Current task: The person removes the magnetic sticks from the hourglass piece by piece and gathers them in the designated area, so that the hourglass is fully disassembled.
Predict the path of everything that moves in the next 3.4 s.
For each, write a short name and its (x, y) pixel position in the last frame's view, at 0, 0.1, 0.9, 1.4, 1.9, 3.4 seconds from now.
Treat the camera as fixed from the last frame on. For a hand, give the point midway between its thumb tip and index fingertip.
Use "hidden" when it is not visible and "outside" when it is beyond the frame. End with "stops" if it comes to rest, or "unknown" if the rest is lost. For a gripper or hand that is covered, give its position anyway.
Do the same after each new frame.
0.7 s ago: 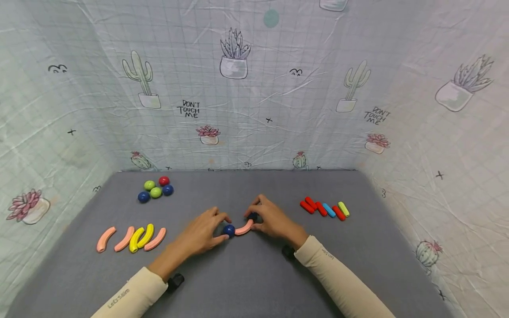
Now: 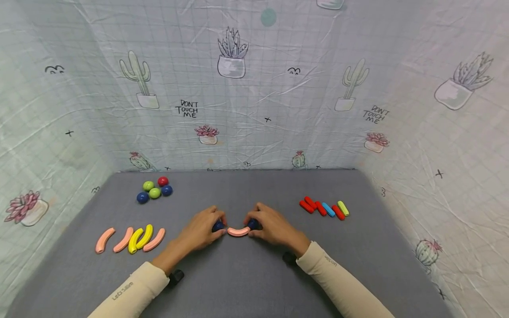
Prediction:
dark blue ball: (218, 226) (213, 220) (184, 191) stops
pink curved magnetic stick: (239, 232) (238, 232) (237, 234) (235, 234) (232, 234) (172, 238)
dark blue ball: (254, 224) (254, 225) (253, 228) (251, 228) (246, 228) (227, 223)
left hand: (224, 229) (219, 224) (187, 194) (187, 191) (225, 226) (172, 239)
right hand: (244, 231) (245, 232) (244, 235) (242, 235) (241, 232) (223, 224)

